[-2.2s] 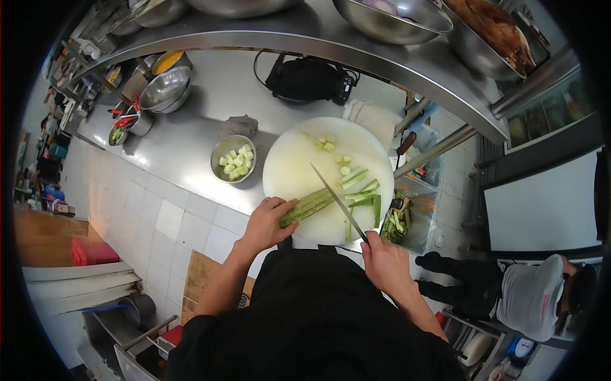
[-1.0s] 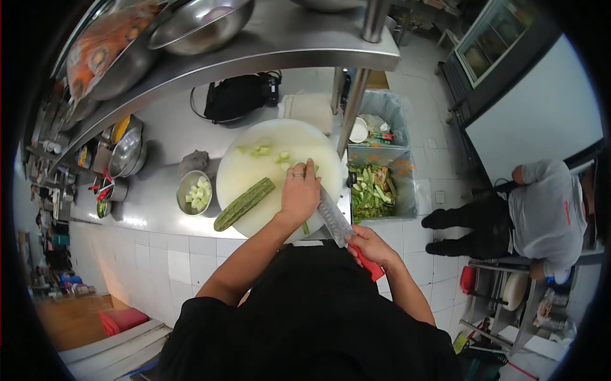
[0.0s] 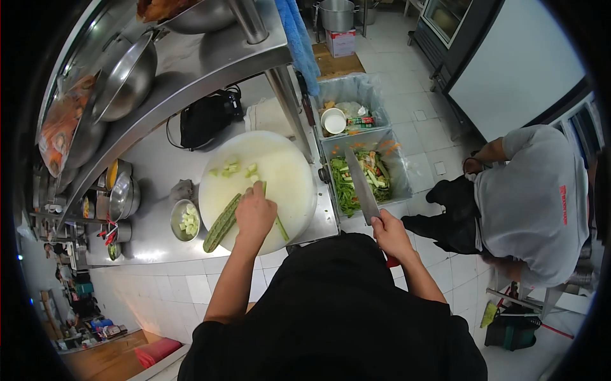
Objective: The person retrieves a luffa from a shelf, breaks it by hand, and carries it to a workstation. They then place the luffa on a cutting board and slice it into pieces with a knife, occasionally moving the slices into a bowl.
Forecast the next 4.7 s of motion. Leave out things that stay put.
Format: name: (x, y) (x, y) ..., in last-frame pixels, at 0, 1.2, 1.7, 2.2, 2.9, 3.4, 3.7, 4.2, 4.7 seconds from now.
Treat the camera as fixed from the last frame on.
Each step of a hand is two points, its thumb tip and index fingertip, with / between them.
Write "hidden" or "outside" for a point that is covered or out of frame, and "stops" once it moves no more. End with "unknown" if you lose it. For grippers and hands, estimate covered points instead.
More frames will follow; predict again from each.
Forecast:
red-handled kitchen knife: (368, 198) (378, 174) (263, 211) (253, 217) (256, 219) (243, 209) (264, 228) (278, 202) (309, 224)
green luffa: (222, 223) (222, 223) (243, 211) (238, 218) (233, 219) (233, 229) (227, 228) (216, 228) (216, 228)
left hand: (265, 201)/(259, 186) (281, 187)/(265, 163) (242, 235)/(227, 221) (239, 242)/(224, 234) (236, 231)/(210, 212) (233, 243)/(223, 234) (227, 239)/(217, 232) (241, 209)/(231, 194) (275, 178)/(256, 144)
right hand: (373, 219)/(377, 224) (382, 207)/(385, 211) (292, 227)/(294, 218) (279, 236)/(282, 230) (276, 227)/(281, 221) (267, 239)/(276, 232) (285, 240)/(294, 234) (299, 230)/(307, 229) (321, 243)/(326, 235)

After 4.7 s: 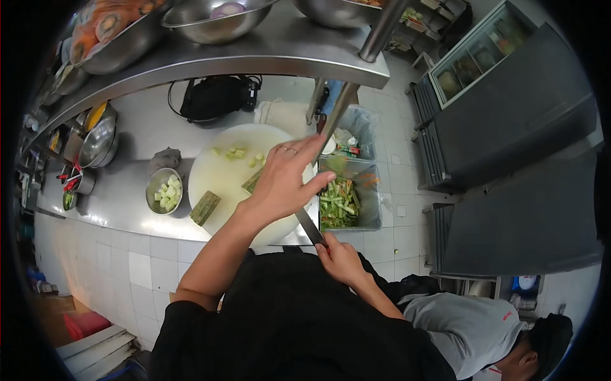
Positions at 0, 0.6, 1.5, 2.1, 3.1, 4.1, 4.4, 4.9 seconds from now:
red-handled kitchen knife: (309, 227) (286, 214) (266, 230) (258, 227) (263, 234) (261, 239) (249, 231) (256, 217)
green luffa: (204, 208) (211, 201) (235, 227) (235, 227) (230, 230) (224, 230) (225, 229) (223, 225)
left hand: (319, 174)/(313, 138) (219, 207)/(206, 184) (240, 230)/(228, 218) (239, 230)/(229, 219) (232, 231)/(223, 222) (227, 231)/(218, 224) stops
right hand: (318, 246)/(323, 240) (305, 246)/(309, 235) (307, 252)/(306, 239) (294, 244)/(293, 237) (305, 252)/(302, 246) (308, 255)/(306, 250) (288, 244)/(286, 239) (284, 235)/(289, 232)

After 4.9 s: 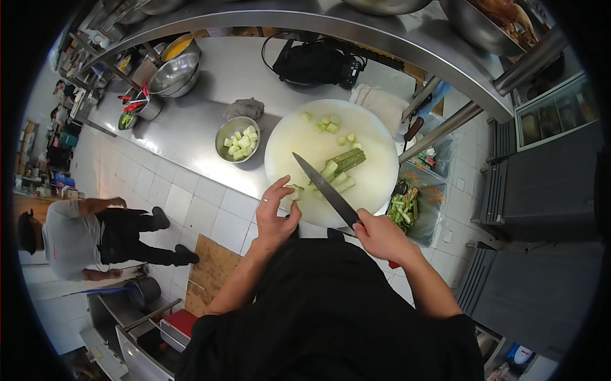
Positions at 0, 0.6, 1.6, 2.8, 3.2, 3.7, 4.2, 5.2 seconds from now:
red-handled kitchen knife: (334, 198) (330, 213) (328, 212) (334, 211) (317, 200) (335, 198) (330, 198) (342, 192)
left hand: (294, 202)/(290, 191) (297, 199)/(291, 189) (293, 194)/(287, 186) (294, 194)/(288, 187) (290, 197)/(286, 190) (292, 201)/(289, 192) (292, 200)/(288, 193) (309, 190)/(300, 176)
right hand: (356, 226)/(361, 224) (372, 244)/(371, 237) (370, 245)/(371, 239) (375, 241)/(376, 236) (351, 223)/(352, 219) (359, 229)/(366, 224) (359, 233)/(364, 228) (366, 227)/(372, 227)

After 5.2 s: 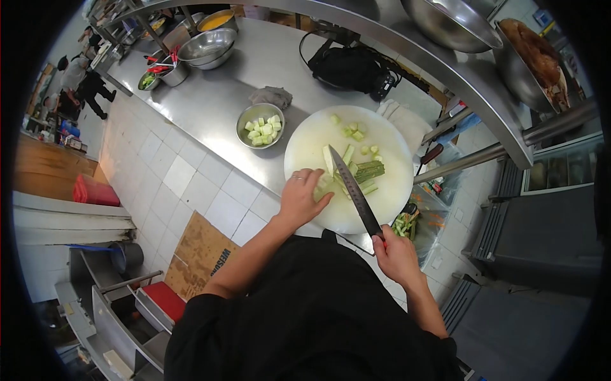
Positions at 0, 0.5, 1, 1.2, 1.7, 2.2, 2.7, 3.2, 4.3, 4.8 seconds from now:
red-handled kitchen knife: (359, 200) (365, 208) (371, 208) (364, 204) (353, 203) (328, 201) (370, 211) (355, 207) (351, 198) (348, 204)
cut luffa half: (368, 170) (368, 170) (368, 170) (368, 170) (368, 170) (369, 168) (333, 174) (329, 186) (321, 183) (322, 185)
handful of peeled luffa chunks: (322, 185) (267, 128) (263, 123) stops
single peeled luffa chunk: hidden (285, 142) (287, 140) (288, 139) (258, 127) hidden hidden hidden hidden hidden
left hand: (326, 191)/(321, 176) (275, 124)/(273, 126) (287, 150)/(293, 134) (292, 153)/(295, 135) (266, 140)/(268, 127) (377, 178)/(383, 156) (337, 187)/(335, 159) (331, 192)/(329, 177) (319, 193)/(321, 179) (323, 192)/(323, 181)
right hand: (375, 238)/(380, 239) (373, 247)/(378, 250) (375, 247)/(379, 250) (369, 244)/(373, 246) (357, 244)/(363, 244) (337, 225)/(342, 233) (374, 242)/(375, 252) (374, 250)/(381, 248) (367, 236)/(372, 235) (379, 247)/(379, 240)

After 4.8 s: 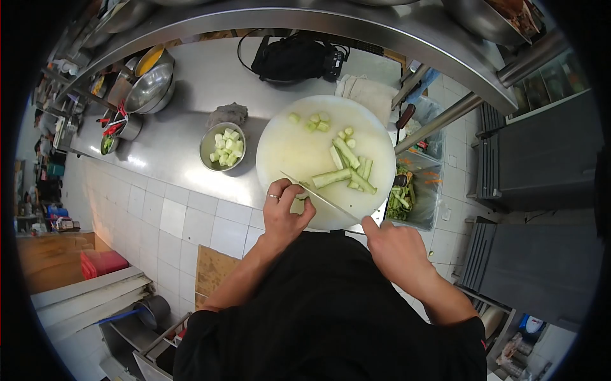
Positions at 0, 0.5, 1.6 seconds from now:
right hand: (377, 237)/(375, 230) (355, 223)/(360, 222) (362, 231)/(366, 227)

